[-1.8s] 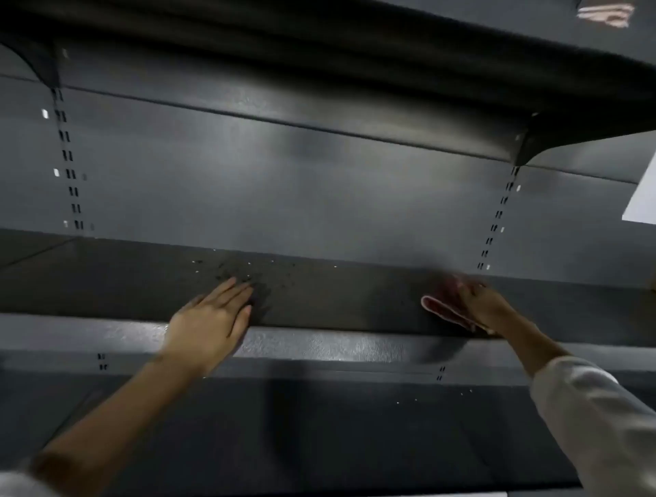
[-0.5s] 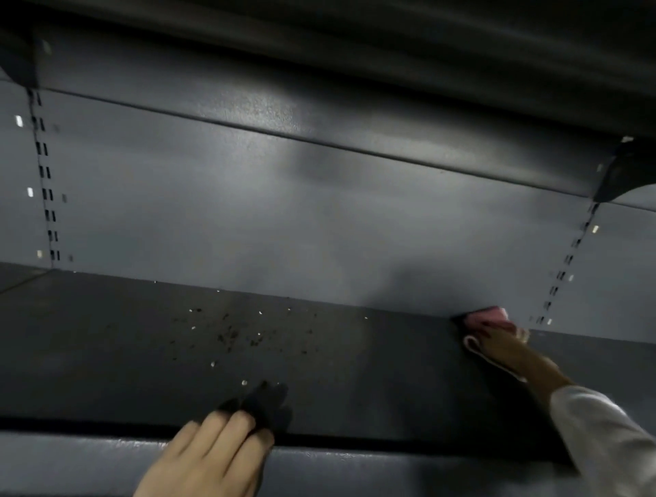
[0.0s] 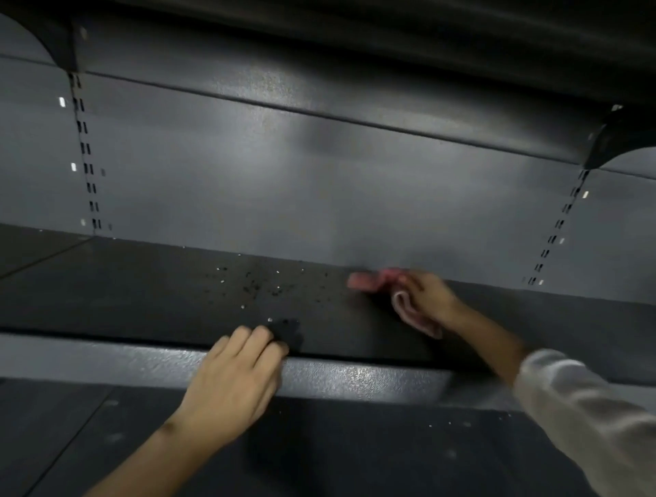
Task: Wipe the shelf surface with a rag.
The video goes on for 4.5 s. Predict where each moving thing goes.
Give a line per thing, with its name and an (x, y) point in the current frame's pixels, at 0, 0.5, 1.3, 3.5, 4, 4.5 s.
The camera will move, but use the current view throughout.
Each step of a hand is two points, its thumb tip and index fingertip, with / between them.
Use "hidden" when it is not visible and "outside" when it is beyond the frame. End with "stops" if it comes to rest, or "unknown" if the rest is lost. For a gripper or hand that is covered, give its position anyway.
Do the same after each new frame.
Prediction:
pink rag with white trim: (395, 292) (414, 310) (442, 295) (211, 281) (342, 287) (226, 262)
left hand: (272, 361)/(276, 345) (219, 344)/(205, 352) (145, 330)/(131, 345) (42, 335)/(53, 339) (21, 320)/(23, 337) (25, 320)/(30, 338)
right hand: (401, 277)/(391, 277) (395, 307)/(408, 326) (421, 299)/(428, 295) (200, 292)/(206, 290) (328, 270)/(339, 277) (225, 260)/(223, 267)

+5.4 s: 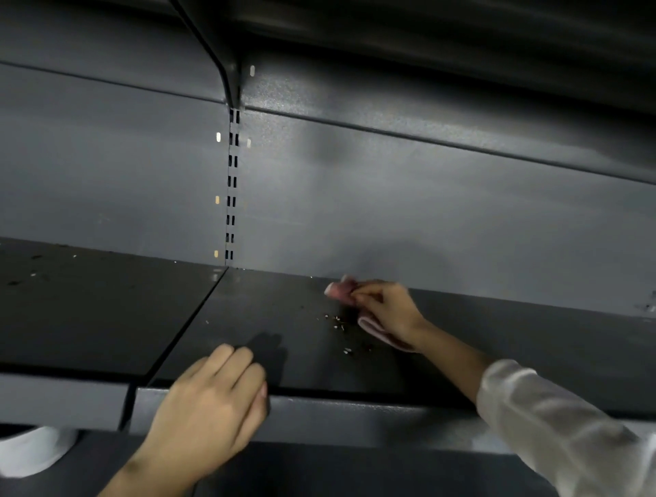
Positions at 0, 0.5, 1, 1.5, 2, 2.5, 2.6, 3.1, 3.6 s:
pink rag with white trim: (359, 304) (425, 325) (418, 333) (257, 301) (407, 289) (260, 272) (236, 278) (343, 279) (240, 286)
left hand: (261, 375)/(246, 387) (184, 366)/(179, 382) (177, 387)/(173, 397) (178, 380)/(174, 393) (179, 378)/(162, 401) (178, 375)/(169, 394) (175, 376)/(166, 392) (126, 372)/(117, 388) (125, 373)/(114, 388)
right hand: (358, 296)/(349, 296) (414, 331)/(410, 316) (413, 320)/(411, 308) (261, 307)/(254, 296) (388, 291)/(395, 293) (258, 293)/(251, 286) (240, 285)/(228, 284) (329, 270)/(322, 275) (250, 281)/(233, 277)

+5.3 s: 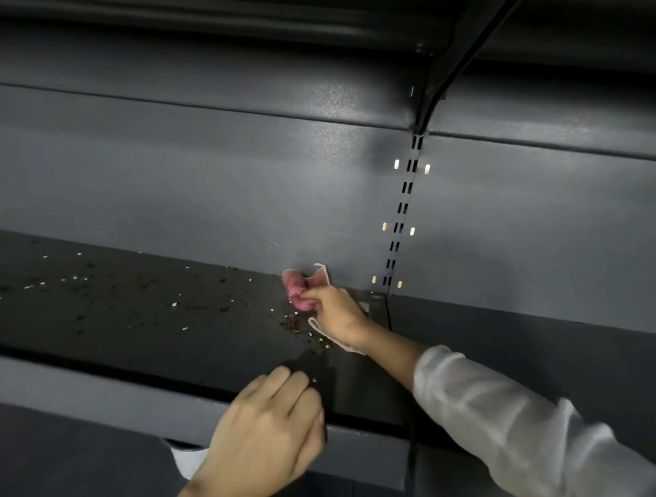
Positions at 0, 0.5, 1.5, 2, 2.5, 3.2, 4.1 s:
pink rag with white trim: (308, 292) (407, 293) (308, 322) (343, 293) (214, 277) (187, 288) (238, 313)
left hand: (316, 400)/(302, 419) (246, 389)/(230, 408) (174, 388)/(180, 393) (122, 368)/(127, 380) (120, 359)/(131, 380) (116, 368)/(115, 378) (5, 351)/(29, 358)
right hand: (315, 307)/(297, 298) (406, 321)/(403, 297) (297, 340)/(290, 326) (333, 286)/(332, 275) (205, 290)/(204, 289) (187, 297)/(179, 290) (221, 320)/(230, 329)

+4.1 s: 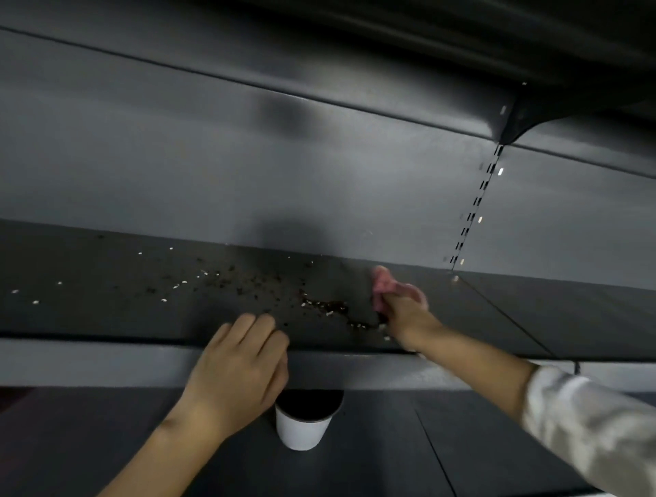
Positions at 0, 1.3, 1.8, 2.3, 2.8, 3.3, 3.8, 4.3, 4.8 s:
pink rag with white trim: (393, 294) (368, 256) (250, 264) (286, 255) (365, 279) (251, 280) (319, 293) (213, 268) (202, 240)
left hand: (281, 344)/(273, 351) (206, 334)/(201, 346) (210, 336)/(201, 350) (185, 331)/(176, 349) (153, 329)/(145, 349) (148, 351)/(146, 362) (42, 336)/(43, 350) (20, 318)/(21, 336) (34, 321)/(34, 338)
right hand: (380, 301)/(381, 308) (366, 257)/(362, 251) (265, 271)/(235, 266) (292, 268)/(271, 256) (366, 284)/(344, 260) (246, 289)/(221, 282) (300, 301)/(308, 293) (227, 274)/(202, 247) (194, 256)/(185, 247)

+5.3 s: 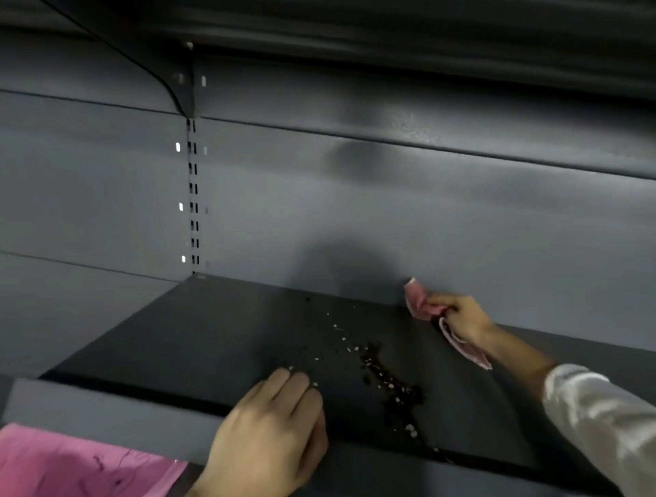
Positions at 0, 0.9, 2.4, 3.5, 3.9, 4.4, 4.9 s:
pink rag with white trim: (430, 309) (395, 307) (386, 353) (358, 332) (372, 339) (381, 322) (292, 298)
left hand: (315, 398)/(301, 418) (295, 407)/(281, 431) (297, 407)/(280, 433) (213, 416)/(202, 431) (209, 408)/(198, 427) (202, 399)/(190, 416) (201, 407)/(185, 427)
right hand: (449, 318)/(423, 305) (420, 315)/(392, 304) (417, 355)/(378, 347) (362, 344)/(348, 312) (363, 371)/(356, 337) (378, 318)/(361, 302) (307, 314)/(283, 300)

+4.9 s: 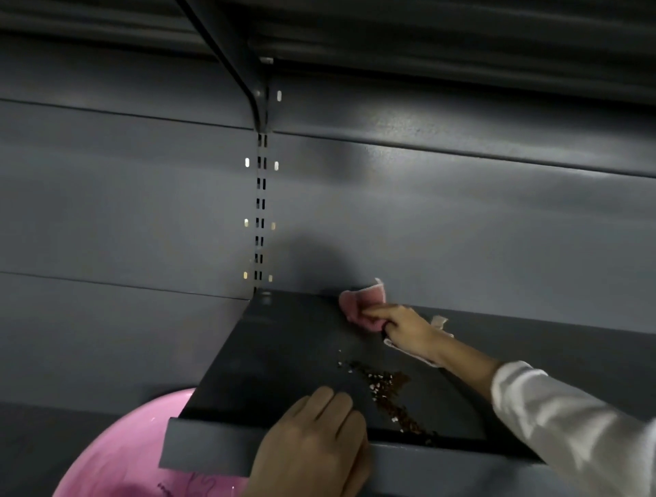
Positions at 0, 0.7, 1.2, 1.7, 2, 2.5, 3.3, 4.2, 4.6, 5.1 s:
pink rag with white trim: (369, 309) (339, 350) (506, 351) (398, 332) (333, 352) (516, 361) (304, 355) (294, 358) (424, 362) (317, 364)
left hand: (364, 434)/(346, 454) (361, 429)/(344, 447) (303, 403)/(287, 425) (290, 401)/(277, 421) (273, 410)/(258, 429) (245, 397)/(228, 422) (238, 419)/(232, 432) (240, 424)/(230, 432) (239, 421)/(230, 435) (237, 426)/(228, 440)
right hand: (388, 325)/(358, 312) (374, 351)/(335, 349) (521, 364)/(480, 341) (413, 330)/(380, 314) (370, 354)/(330, 347) (524, 385)/(488, 356) (337, 373)/(304, 346) (326, 354)/(293, 356) (432, 355)/(406, 346) (357, 364)/(319, 351)

